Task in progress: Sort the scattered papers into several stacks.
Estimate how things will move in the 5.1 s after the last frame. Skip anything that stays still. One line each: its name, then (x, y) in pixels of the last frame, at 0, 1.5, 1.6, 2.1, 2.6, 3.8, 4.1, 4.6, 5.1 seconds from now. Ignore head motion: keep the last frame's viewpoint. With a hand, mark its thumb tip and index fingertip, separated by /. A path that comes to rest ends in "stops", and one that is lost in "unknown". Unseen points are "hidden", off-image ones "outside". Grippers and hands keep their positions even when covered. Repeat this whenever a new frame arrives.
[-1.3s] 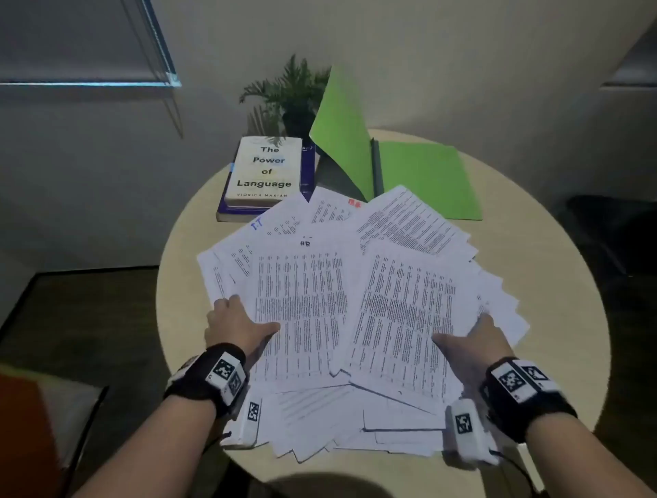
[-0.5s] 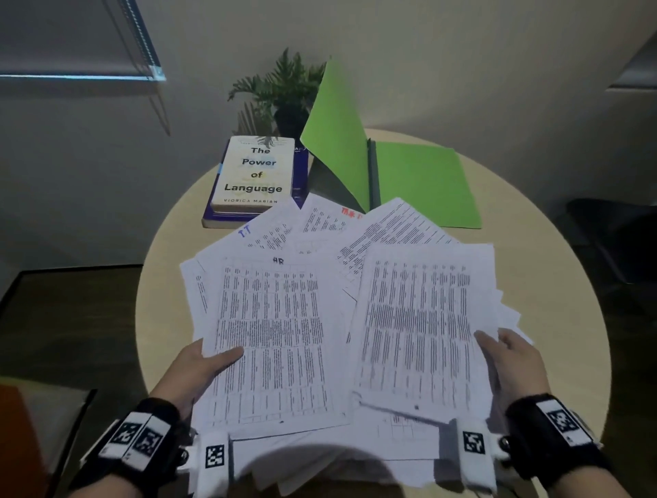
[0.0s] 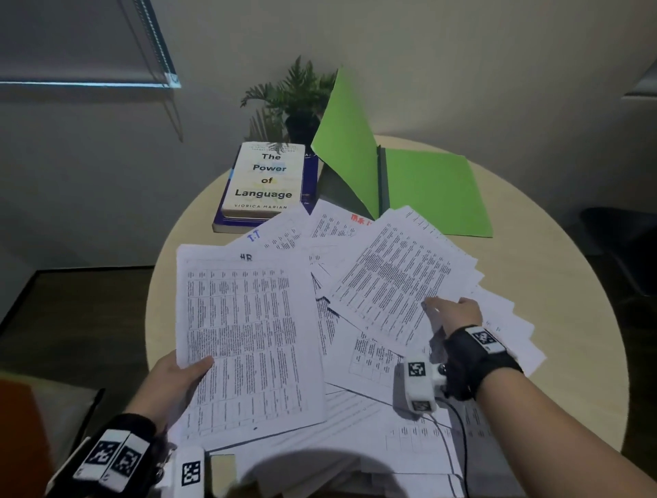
stack of printed papers: (249, 344) (256, 335) (260, 338) (316, 346) (260, 320) (227, 326) (251, 332) (331, 360) (261, 333)
printed table sheets: (398, 279) (414, 320) (380, 339) hidden hidden hidden hidden hidden hidden
printed text sheets: hidden hidden hidden (422, 269) (405, 281) (419, 312) (376, 330) hidden hidden
table sheets marked HR: hidden hidden hidden hidden hidden hidden hidden (454, 341) (411, 368)
left hand: (210, 359)/(215, 348) (219, 338)/(227, 336) (236, 340)/(244, 338) (274, 365)/(273, 352) (218, 347)/(217, 334) (188, 361)/(190, 345) (230, 344)/(239, 343) (282, 389)/(279, 350) (215, 368)/(220, 349)
right hand: (431, 296)/(459, 296) (450, 339)/(447, 327) (422, 357)/(423, 340) (394, 336)/(409, 335) (420, 312)/(431, 316) (473, 352)/(466, 340) (428, 373)/(416, 354) (387, 355)/(375, 336) (439, 366)/(456, 350)

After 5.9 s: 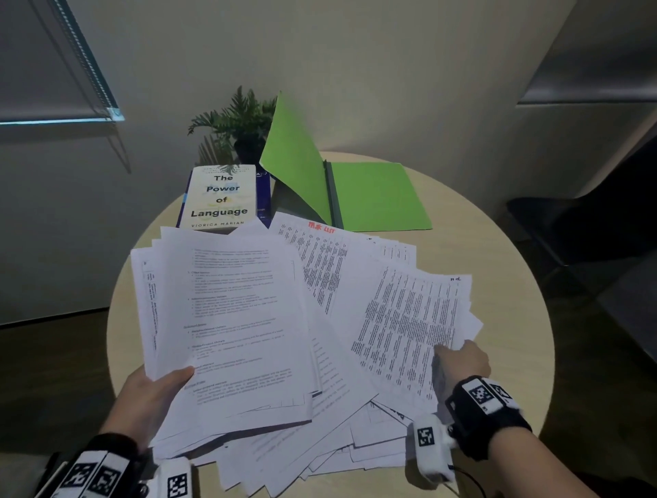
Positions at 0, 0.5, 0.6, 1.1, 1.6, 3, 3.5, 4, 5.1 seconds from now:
stack of printed papers: (234, 334) (247, 330) (246, 330) (254, 329) (309, 336) hidden (494, 283) stops
table sheets marked HR: (409, 329) (392, 325) (409, 310) (445, 244) (312, 327) hidden hidden hidden hidden
bundle of text and IT papers: hidden hidden hidden hidden hidden (274, 356) (274, 356) (274, 356) (250, 370)
left hand: (195, 367)/(195, 356) (210, 361)/(213, 349) (208, 362)/(212, 352) (216, 363)/(217, 347) (268, 360)/(259, 340) unknown
right hand: (438, 344)/(461, 347) (424, 348)/(427, 347) (435, 335)/(433, 334) (479, 261)/(474, 253) (353, 333)/(358, 304) unknown

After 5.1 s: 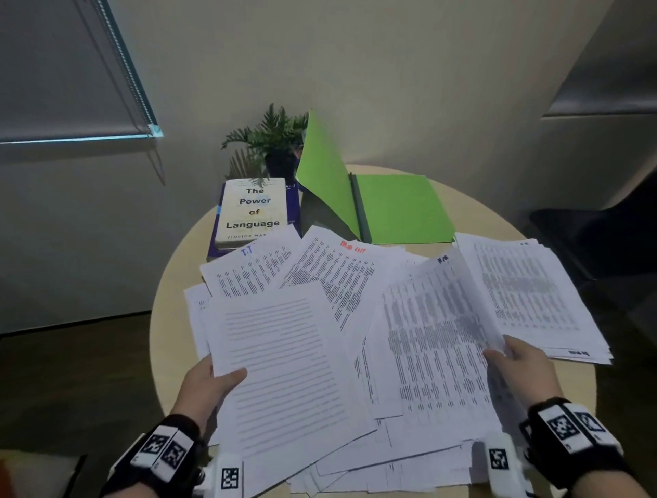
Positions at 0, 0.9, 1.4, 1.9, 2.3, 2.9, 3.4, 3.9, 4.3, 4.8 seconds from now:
bundle of text and IT papers: (287, 380) (285, 373) (308, 376) (301, 370) (261, 358) (258, 348) (304, 360) (299, 353) (257, 351) (317, 339)
table sheets marked HR: (436, 349) (458, 288) (328, 362) hidden hidden hidden hidden hidden hidden hidden
sheet marked TASK LIST in red: (334, 277) (334, 277) (334, 277) (353, 275) (383, 321) (413, 298) (306, 379) (299, 368) (261, 357) hidden
table sheet marked IT in blue: hidden hidden hidden hidden hidden hidden hidden (382, 311) (411, 285) (328, 332)
table sheet marked IT in blue: (251, 269) (273, 264) (280, 264) (270, 247) (232, 241) (222, 238) (261, 232) (242, 237) (193, 241) (256, 224)
left hand: (243, 374)/(241, 358) (249, 372)/(248, 358) (277, 377)/(269, 362) (258, 396)/(256, 373) (215, 389)/(216, 372) (212, 380)/(217, 366) (235, 360)/(245, 357) (247, 382)/(244, 364) (203, 373)/(206, 363) (251, 349)/(251, 349)
right hand: (488, 351)/(487, 352) (512, 309)/(510, 308) (374, 368)/(377, 365) (375, 334)/(390, 339) (432, 336)/(438, 343) (464, 305)/(460, 316) (368, 364)/(382, 341) (394, 332)/(384, 340) (470, 296)/(456, 297) (373, 353)/(387, 320)

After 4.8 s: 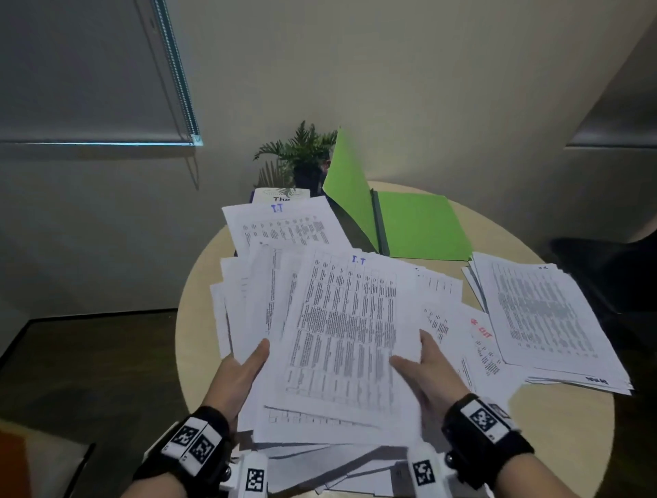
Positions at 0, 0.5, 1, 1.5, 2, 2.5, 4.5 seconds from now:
bundle of text and IT papers: (334, 339) (321, 387) (270, 358) (253, 346) (245, 343) (252, 342) hidden
table sheet marked IT in blue: (282, 228) (363, 258) (406, 316) (362, 317) (365, 314) (387, 376) hidden
left hand: (272, 341)/(271, 342) (280, 387)/(276, 377) (227, 377)/(228, 363) (209, 371)/(207, 361) (202, 367)/(199, 358) (212, 359)/(209, 350) unknown
right hand: (387, 356)/(401, 327) (403, 299)/(406, 294) (445, 312)/(446, 313) (376, 346)/(413, 325) (390, 336)/(396, 336) (420, 379)/(439, 365) unknown

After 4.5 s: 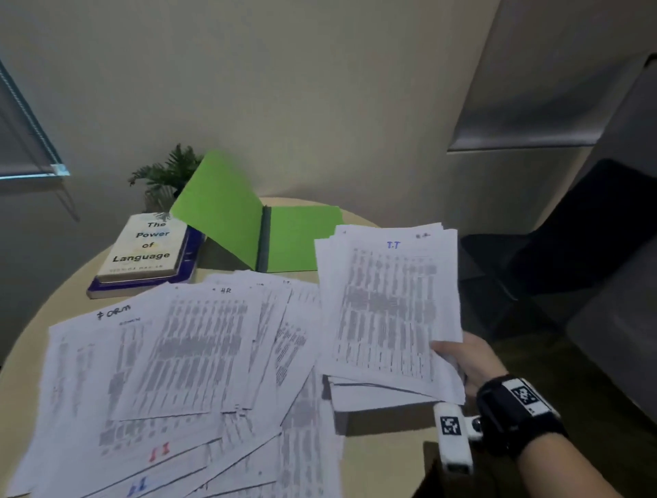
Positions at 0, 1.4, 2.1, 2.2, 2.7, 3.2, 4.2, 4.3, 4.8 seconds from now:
bundle of FORM and IT papers: (133, 411) (133, 411) (152, 405) (169, 391) (149, 387) (98, 385) (145, 387) (158, 402) (124, 371)
table sheets marked HR: (190, 349) (190, 349) (191, 352) (200, 351) (239, 325) (272, 282) (207, 305) (201, 311) (193, 340)

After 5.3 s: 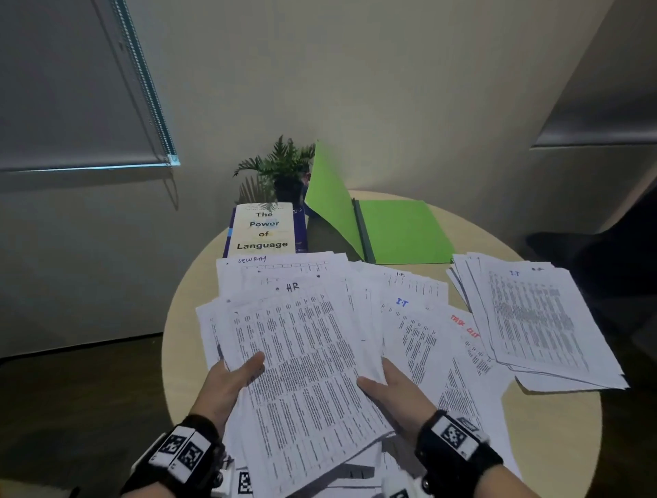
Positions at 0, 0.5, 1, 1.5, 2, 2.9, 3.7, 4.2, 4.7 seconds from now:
bundle of FORM and IT papers: (303, 375) (261, 365) (244, 367) (226, 367) (248, 371) (284, 362) (317, 349) (324, 342) hidden
table sheets marked IT in black: (356, 447) (356, 447) (376, 361) (374, 361) (405, 395) (476, 219) (341, 318) hidden hidden
left hand: (268, 355)/(259, 338) (226, 367)/(226, 355) (207, 378)/(209, 363) (195, 373)/(195, 359) (209, 371)/(212, 357) (247, 365)/(245, 350) (263, 339)/(268, 327) (293, 388)/(294, 362) unknown
right hand: (356, 376)/(357, 357) (376, 389)/(410, 357) (400, 385)/(438, 376) (416, 394)/(430, 382) (459, 396)/(457, 397) (525, 252)/(530, 257) (378, 346)/(386, 320) (362, 385)/(363, 375) unknown

